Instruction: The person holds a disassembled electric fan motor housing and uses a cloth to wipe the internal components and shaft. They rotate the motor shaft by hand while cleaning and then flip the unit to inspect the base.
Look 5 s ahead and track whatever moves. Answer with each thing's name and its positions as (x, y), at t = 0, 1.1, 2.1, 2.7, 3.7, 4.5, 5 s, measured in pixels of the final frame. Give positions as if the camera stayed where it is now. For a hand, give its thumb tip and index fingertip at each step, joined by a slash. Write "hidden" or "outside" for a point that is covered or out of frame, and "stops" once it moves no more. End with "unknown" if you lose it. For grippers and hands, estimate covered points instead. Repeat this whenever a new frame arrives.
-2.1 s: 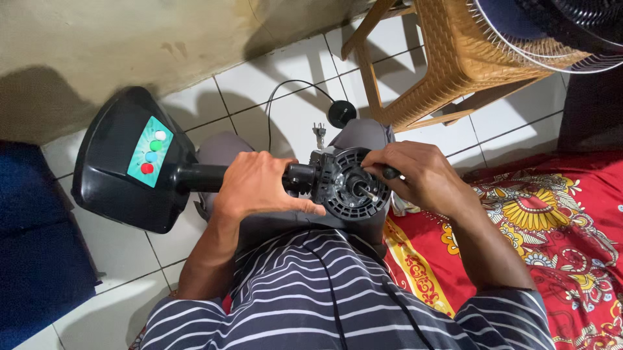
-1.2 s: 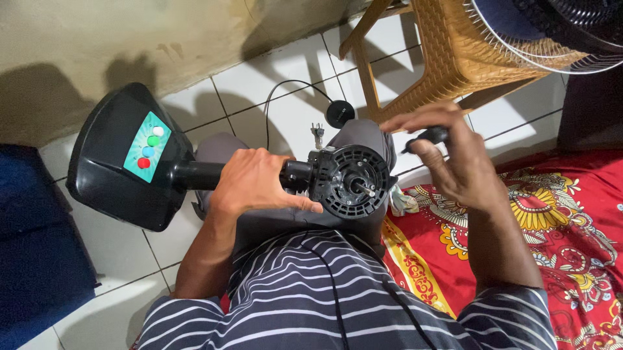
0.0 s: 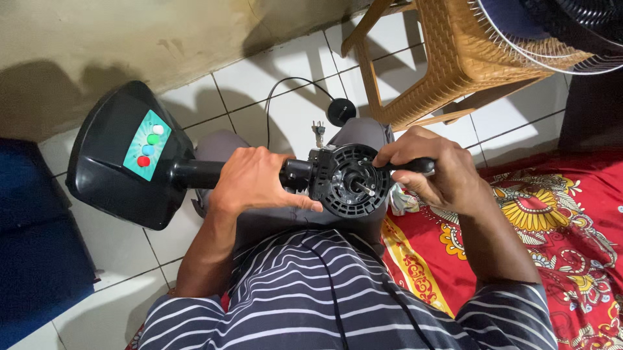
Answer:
black-handled screwdriver: (411, 166) (398, 167) (394, 168) (392, 170) (390, 168) stops
right hand: (388, 175)/(400, 151) (384, 169)/(406, 155) (387, 186)/(392, 158) (384, 179)/(404, 161) (383, 189)/(400, 162) (380, 173)/(404, 143) (378, 170)/(415, 166)

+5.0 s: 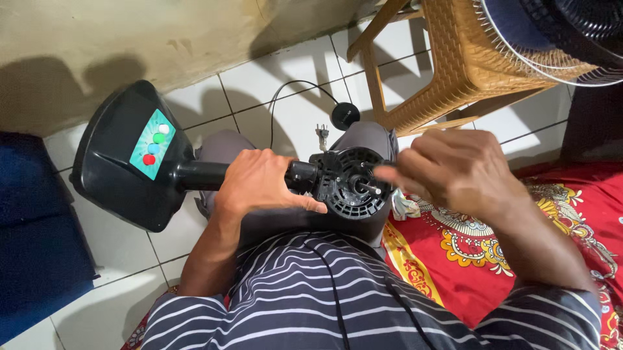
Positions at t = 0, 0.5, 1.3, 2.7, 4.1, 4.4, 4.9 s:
black-handled screwdriver: (391, 167) (395, 170) (385, 167) (396, 158) (391, 165) (395, 168) (395, 153)
right hand: (382, 172)/(419, 170) (386, 191)/(406, 164) (378, 186)/(391, 159) (392, 175)/(395, 148) (377, 182)/(402, 162) (393, 188)/(392, 159) (379, 165)/(406, 143)

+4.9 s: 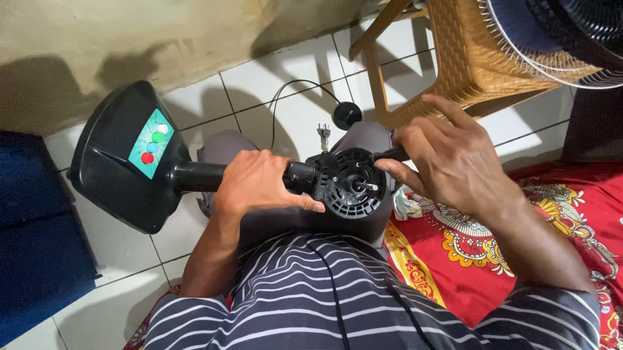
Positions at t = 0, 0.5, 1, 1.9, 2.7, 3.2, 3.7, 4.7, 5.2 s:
black fan body with base and motor: (217, 177) (217, 177) (218, 177) (216, 177) (216, 176) (217, 175) (218, 176) (206, 154) (208, 164)
black-handled screwdriver: (395, 154) (397, 166) (395, 161) (390, 158) (394, 162) (395, 166) (393, 162) (494, 82) (487, 55)
left hand: (319, 216)/(279, 182) (320, 217)/(279, 184) (318, 217)/(279, 187) (319, 217)/(279, 186) (319, 216)/(280, 185) (320, 214)/(280, 181) (320, 214)/(279, 181) (311, 155)/(277, 127) (308, 157)/(279, 139)
right hand: (379, 166)/(406, 144) (396, 184)/(402, 160) (388, 184)/(384, 152) (393, 178)/(387, 148) (395, 183)/(393, 154) (391, 186)/(395, 158) (380, 178)/(394, 158) (465, 117)/(487, 105) (465, 83)/(480, 72)

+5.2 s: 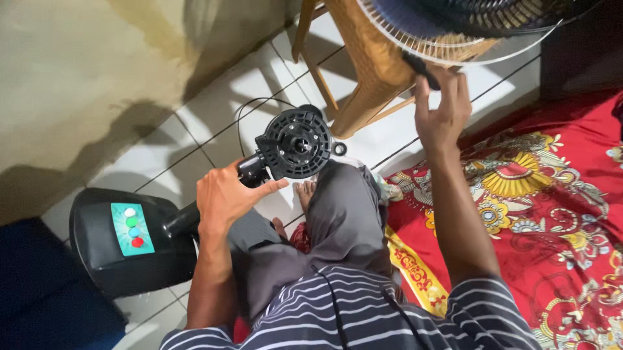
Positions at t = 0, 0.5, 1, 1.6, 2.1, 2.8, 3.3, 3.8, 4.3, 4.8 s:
black fan body with base and motor: (195, 213) (192, 220) (188, 222) (183, 223) (187, 221) (196, 234) (202, 239) (201, 236) (202, 233) (206, 233)
black-handled screwdriver: (417, 64) (407, 53) (406, 68) stops
white cloth with colored stripes: (389, 191) (389, 191) (389, 191) (355, 172) (380, 188) (309, 144) (308, 169) (317, 168) (321, 178) (370, 199)
left hand: (287, 183)/(259, 171) (283, 192)/(249, 173) (277, 193)/(240, 176) (268, 186)/(235, 175) (273, 185)/(241, 176) (297, 208)/(259, 177) (309, 247)/(270, 205) (310, 242)/(268, 202) (311, 246)/(271, 203) (310, 253)/(275, 202)
right hand: (422, 77)/(432, 65) (413, 54)/(421, 36) (372, 143)/(373, 139) (359, 163)/(366, 163) (351, 162)/(351, 160) (364, 161)/(378, 159) (348, 198)/(342, 188) (352, 187)/(345, 177) (358, 179)/(355, 169) (419, 166)/(425, 135)

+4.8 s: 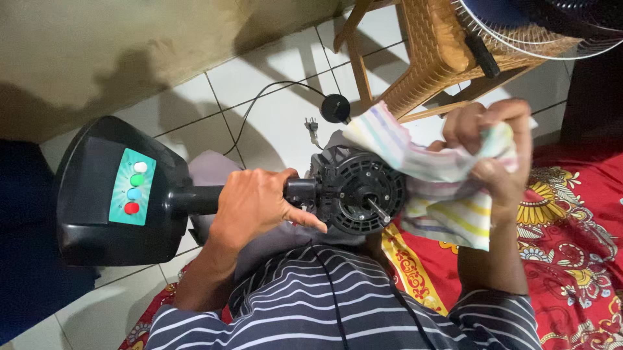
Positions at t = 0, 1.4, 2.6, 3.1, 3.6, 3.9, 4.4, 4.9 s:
white cloth with colored stripes: (443, 180) (400, 174) (398, 153) (400, 144) (463, 172) (461, 173) (400, 175) (468, 175)
right hand: (471, 159)/(478, 129) (373, 154)/(357, 135) (383, 165)/(378, 144) (385, 178)/(380, 164) (383, 184)/(374, 163) (391, 190)/(370, 167) (380, 177)/(375, 160) (381, 184)/(375, 170)

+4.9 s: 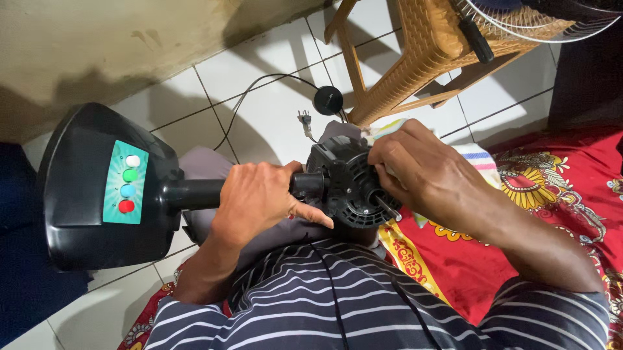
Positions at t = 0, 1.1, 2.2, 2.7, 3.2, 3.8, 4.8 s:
white cloth with colored stripes: (467, 162) (471, 164) (483, 170) (406, 190) (475, 170) (477, 162) (416, 174)
right hand: (381, 173)/(375, 159) (383, 170)/(371, 145) (389, 170)/(379, 149) (385, 168)/(380, 152) (380, 170)/(375, 154) (393, 181)/(390, 167) (396, 177)/(393, 160)

